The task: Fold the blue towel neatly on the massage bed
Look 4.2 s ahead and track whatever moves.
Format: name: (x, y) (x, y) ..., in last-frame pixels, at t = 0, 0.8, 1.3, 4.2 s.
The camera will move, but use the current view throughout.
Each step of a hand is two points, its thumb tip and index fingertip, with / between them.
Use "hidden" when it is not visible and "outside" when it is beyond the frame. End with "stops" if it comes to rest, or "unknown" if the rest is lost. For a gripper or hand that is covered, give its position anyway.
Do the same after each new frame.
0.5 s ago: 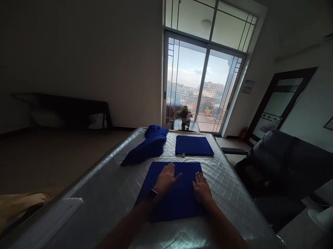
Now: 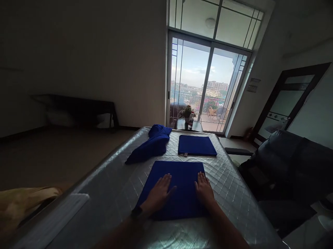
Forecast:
folded blue towel: (176, 187) (174, 187) (176, 189) (199, 129)
left hand: (175, 185)/(172, 178) (202, 213)/(201, 192) (155, 211)/(154, 198) (186, 130)/(187, 132)
right hand: (196, 183)/(198, 174) (198, 207)/(201, 194) (199, 207)/(200, 193) (218, 134)/(217, 134)

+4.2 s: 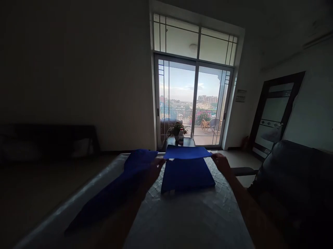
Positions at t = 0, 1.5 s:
folded blue towel: (187, 152) (188, 173)
left hand: (166, 162)/(169, 163) (158, 181)/(160, 179)
right hand: (213, 158)/(211, 157) (204, 188)/(202, 179)

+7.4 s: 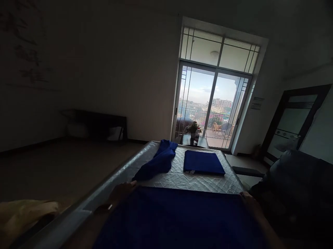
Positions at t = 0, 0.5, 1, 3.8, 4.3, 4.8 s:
blue towel with white tag: (185, 221) (183, 210) (184, 212) (181, 222) stops
left hand: (140, 182)/(137, 192) (141, 177)/(138, 182) (147, 175)/(145, 175) (146, 184)/(145, 179) (175, 190)/(176, 187) (184, 197)/(183, 187)
right hand: (240, 195)/(240, 198) (237, 192)/(236, 193) (232, 189)/(230, 187) (231, 197)/(234, 191) (214, 194)/(213, 188) (196, 197)/(197, 187)

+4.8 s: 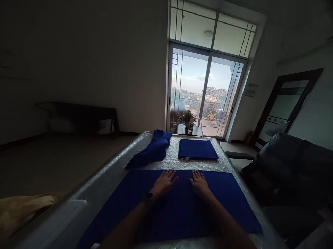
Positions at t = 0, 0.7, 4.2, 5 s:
left hand: (178, 180)/(178, 172) (145, 173)/(144, 167) (123, 197)/(128, 192) (165, 213)/(168, 200)
right hand: (191, 180)/(192, 171) (224, 178)/(227, 173) (234, 196)/(236, 187) (192, 215)/(194, 197)

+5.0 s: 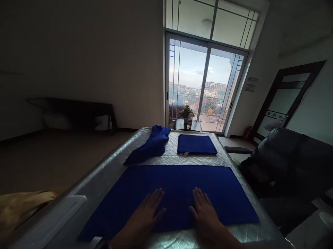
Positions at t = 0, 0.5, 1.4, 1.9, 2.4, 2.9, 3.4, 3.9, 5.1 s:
right hand: (191, 208)/(193, 190) (238, 210)/(234, 200) (185, 190)/(187, 178) unknown

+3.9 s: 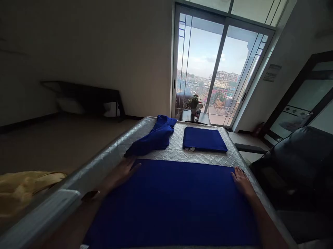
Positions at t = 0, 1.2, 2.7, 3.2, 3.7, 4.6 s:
right hand: (232, 174)/(235, 167) (233, 174)/(236, 167) (189, 175)/(189, 165) (207, 175)/(209, 166) (233, 174)/(237, 168) (234, 175)/(235, 167)

